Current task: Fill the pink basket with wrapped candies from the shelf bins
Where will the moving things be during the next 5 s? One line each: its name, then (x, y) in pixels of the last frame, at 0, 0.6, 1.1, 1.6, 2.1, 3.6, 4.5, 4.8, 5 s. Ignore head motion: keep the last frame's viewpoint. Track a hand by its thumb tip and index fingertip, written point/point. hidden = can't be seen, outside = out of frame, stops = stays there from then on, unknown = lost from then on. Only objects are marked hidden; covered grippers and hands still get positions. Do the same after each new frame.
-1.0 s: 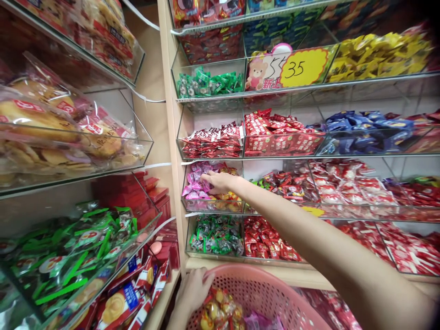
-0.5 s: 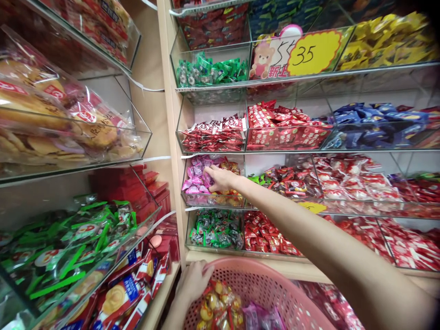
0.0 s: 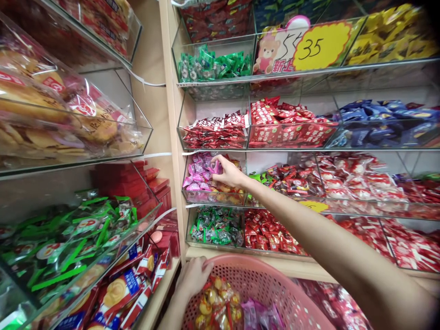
pink perforated plastic basket: (252, 304) (254, 309) outside outside (252, 327) (254, 323) (250, 323) (242, 311) (250, 307)
purple wrapped candy: (217, 168) (223, 166) (273, 281) (252, 300) (249, 306) hidden hidden hidden hidden
right hand: (213, 177)/(211, 165) (217, 168)/(221, 160) (282, 308)/(269, 283) (272, 321)/(246, 291) outside/(240, 295) (213, 182)/(214, 172) unknown

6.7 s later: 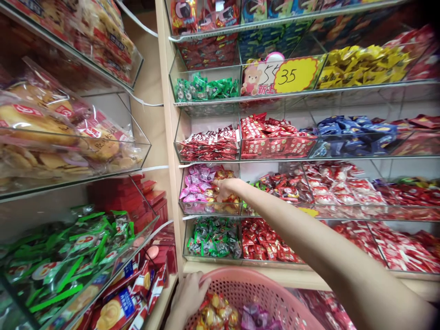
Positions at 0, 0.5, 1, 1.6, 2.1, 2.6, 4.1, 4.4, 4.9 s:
pink perforated plastic basket: (247, 312) (245, 307) (249, 308) (248, 308) (251, 312) (251, 318) outside outside (246, 326)
gold wrapped candy: hidden hidden (220, 181) (220, 181) (219, 181) (220, 177) (224, 321) (212, 318) hidden
left hand: (208, 276)/(205, 287) (208, 275)/(205, 287) (209, 274)/(207, 286) (209, 275)/(206, 286) (209, 275)/(206, 286) (210, 275)/(206, 286) (213, 276)/(207, 290) (209, 268)/(207, 286) (209, 264)/(207, 285)
right hand: (217, 201)/(212, 181) (216, 201)/(214, 184) (218, 190)/(215, 186) (219, 189)/(216, 187) (219, 190)/(216, 192) (224, 183)/(221, 183) outside/(214, 313) outside/(206, 309) (215, 283)/(211, 273)

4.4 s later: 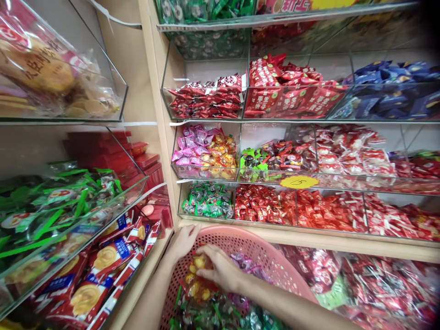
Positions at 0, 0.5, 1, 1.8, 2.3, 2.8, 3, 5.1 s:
pink perforated plastic basket: (232, 289) (229, 268) (233, 263) (227, 255) (225, 255) (224, 258) (231, 268) (235, 267)
gold wrapped candy: hidden hidden hidden (216, 145) (217, 142) (214, 146) (213, 142) (194, 261)
right hand: (198, 275)/(195, 256) (203, 237)/(201, 230) (211, 155)/(212, 147) (214, 156)/(215, 148) (217, 152)/(216, 148) (217, 151)/(215, 150) (216, 146)/(213, 139) (197, 267)/(191, 256)

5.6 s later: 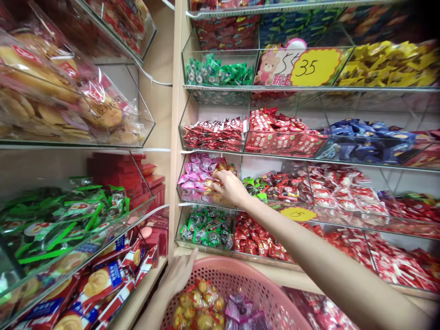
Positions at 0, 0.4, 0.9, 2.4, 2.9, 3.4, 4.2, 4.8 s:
pink perforated plastic basket: (232, 305) (232, 304) (235, 303) (233, 301) (232, 306) (231, 310) (231, 318) (231, 323)
gold wrapped candy: hidden (210, 184) (211, 185) (214, 184) (225, 173) (220, 173) (200, 301) (201, 292)
right hand: (213, 184)/(212, 181) (213, 191)/(213, 190) (215, 191)/(212, 191) (221, 181)/(216, 181) (228, 175)/(222, 175) (228, 172)/(222, 171) (208, 295)/(199, 301) (211, 291)/(198, 283)

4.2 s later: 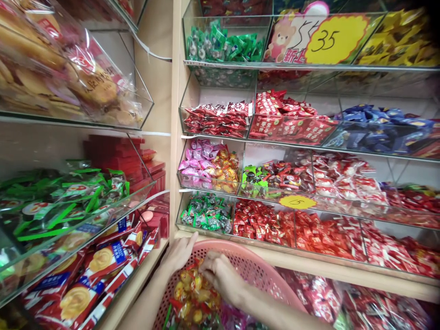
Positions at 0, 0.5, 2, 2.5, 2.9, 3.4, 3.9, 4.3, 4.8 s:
pink perforated plastic basket: (227, 292) (227, 296) hidden (227, 279) (228, 280) (228, 281) (230, 282) (226, 285) (228, 288)
gold wrapped candy: hidden hidden hidden hidden (218, 165) (218, 161) (215, 162) (207, 234) (213, 256)
right hand: (207, 273)/(198, 278) (209, 269)/(197, 263) (218, 178)/(219, 167) (217, 178)/(218, 170) (221, 170)/(219, 170) (222, 165)/(220, 169) (214, 163)/(212, 164) (216, 235)/(207, 227) (215, 259)/(210, 262)

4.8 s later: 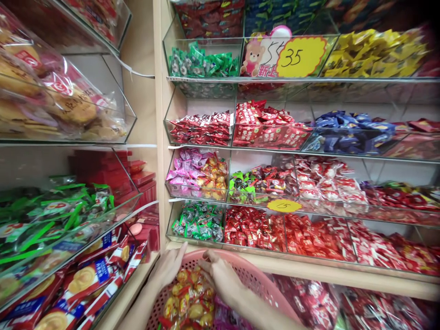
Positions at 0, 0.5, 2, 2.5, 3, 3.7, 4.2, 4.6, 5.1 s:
pink perforated plastic basket: (219, 301) (220, 304) (223, 306) (221, 309) (221, 312) (220, 297) (220, 295) (221, 298) (220, 314)
gold wrapped candy: (203, 267) (207, 268) (205, 275) (201, 287) (200, 279) hidden hidden hidden hidden
right hand: (205, 270)/(201, 274) (213, 266)/(209, 271) (200, 275)/(201, 276) (203, 297)/(201, 274) (195, 283)/(199, 267) (205, 181)/(205, 177) (210, 184)/(209, 179) (210, 178)/(207, 176) (211, 184)/(209, 180)

